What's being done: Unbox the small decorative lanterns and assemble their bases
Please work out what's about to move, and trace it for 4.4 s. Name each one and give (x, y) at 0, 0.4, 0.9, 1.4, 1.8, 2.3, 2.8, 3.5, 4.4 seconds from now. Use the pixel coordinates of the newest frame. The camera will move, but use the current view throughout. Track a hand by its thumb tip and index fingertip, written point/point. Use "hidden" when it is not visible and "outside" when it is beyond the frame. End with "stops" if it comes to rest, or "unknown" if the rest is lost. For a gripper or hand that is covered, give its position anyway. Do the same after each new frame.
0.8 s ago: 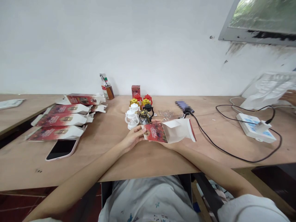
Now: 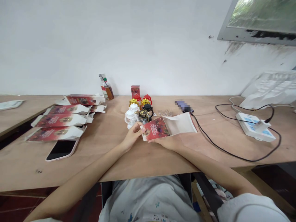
red lantern carton: (161, 128) (164, 119) (167, 115) (168, 116) (166, 113) (143, 126) (53, 108) (63, 109) (63, 109)
black mini lantern: (186, 110) (186, 110) (186, 110) (186, 110) (186, 110) (186, 110) (186, 110) (183, 115) (149, 127)
left hand: (146, 128)/(142, 129) (146, 128)/(145, 131) (146, 131)/(147, 132) (153, 140)/(154, 129) (142, 129)/(142, 128) (139, 128)/(132, 133) (59, 103)/(27, 104) (137, 145)/(134, 146) (149, 134)/(145, 128)

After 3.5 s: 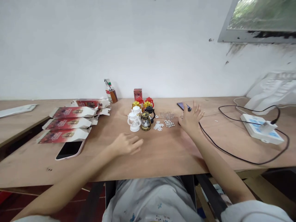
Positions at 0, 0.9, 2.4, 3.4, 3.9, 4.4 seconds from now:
black mini lantern: (184, 117) (149, 127) (153, 133) (153, 132) (155, 136) (148, 141)
left hand: (139, 146)/(136, 147) (150, 135)/(147, 130) (152, 135)/(147, 134) (149, 133)/(146, 134) (151, 139)/(148, 132) (147, 136)/(149, 129)
right hand: (178, 115)/(183, 105) (156, 133)/(158, 133) (163, 123)/(162, 127) (172, 118)/(170, 124) (185, 110)/(183, 111) (168, 115)/(168, 115)

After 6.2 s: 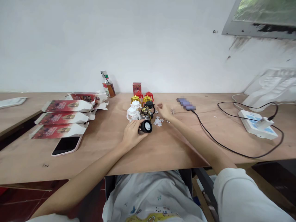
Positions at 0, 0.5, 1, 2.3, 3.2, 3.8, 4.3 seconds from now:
black mini lantern: (145, 126) (145, 128) (146, 133) (147, 131) (145, 129) (147, 131) (147, 132)
left hand: (146, 131)/(146, 121) (146, 130)/(145, 123) (148, 134)/(149, 126) (148, 134)/(148, 126) (147, 132)/(146, 124) (150, 133)/(148, 126) (150, 134)/(149, 127)
right hand: (159, 108)/(157, 106) (152, 127)/(150, 127) (150, 131)/(151, 132) (151, 128)/(152, 131) (161, 120)/(160, 121) (149, 132)/(150, 132) (149, 134)/(152, 134)

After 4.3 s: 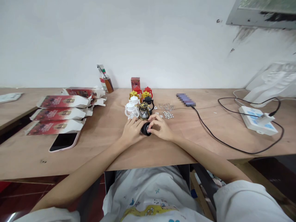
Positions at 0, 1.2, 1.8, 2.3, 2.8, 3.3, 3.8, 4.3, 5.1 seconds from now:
black mini lantern: (145, 128) (145, 126) (144, 125) (144, 125) (142, 127) (145, 123) (133, 121) (131, 120) (130, 123)
left hand: (149, 130)/(147, 123) (148, 129)/(146, 122) (146, 128)/(143, 120) (146, 128)/(143, 120) (149, 124)/(149, 124) (152, 120)/(152, 119) (138, 121)/(140, 121) (132, 128)/(140, 125) (158, 144)/(161, 143)
right hand: (147, 130)/(150, 130) (148, 127)/(149, 127) (153, 119)/(156, 119) (149, 127)/(149, 130) (151, 119)/(151, 127) (152, 121)/(155, 125) unknown

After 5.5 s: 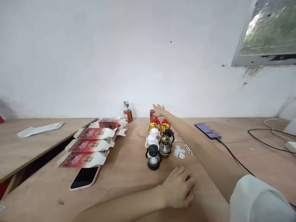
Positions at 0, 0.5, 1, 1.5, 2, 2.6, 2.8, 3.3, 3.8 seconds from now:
red lantern carton: (154, 115) (157, 114) (199, 116) (172, 146) (159, 142) (167, 145) (166, 140) (121, 121) (139, 127)
gold mini lantern: hidden hidden hidden hidden hidden hidden (194, 136) (193, 156) (186, 164)
left hand: (192, 193)/(191, 187) (191, 193)/(189, 184) (186, 185)/(188, 171) (165, 146)/(159, 135) (148, 137)/(148, 131) (160, 149)/(154, 131) (158, 147)/(150, 129) (130, 128)/(134, 126) (154, 142)/(149, 133)
right hand: (154, 115)/(153, 106) (153, 110)/(160, 104) (211, 119)/(207, 115) (195, 140)/(183, 130) (191, 145)/(181, 145) (185, 146)/(184, 146) (200, 135)/(197, 133) (197, 137)/(195, 139) (184, 154)/(180, 150)

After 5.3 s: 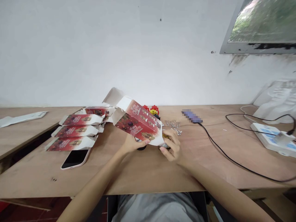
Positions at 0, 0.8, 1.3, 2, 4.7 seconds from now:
red lantern carton: (137, 122) (139, 122) (137, 121) hidden (120, 129)
gold mini lantern: (166, 146) (166, 146) (166, 146) (164, 142) (162, 140)
right hand: (161, 148)/(157, 141) (158, 154)/(155, 147) (160, 147)/(157, 145) (163, 138)/(160, 138) (156, 144)/(156, 129)

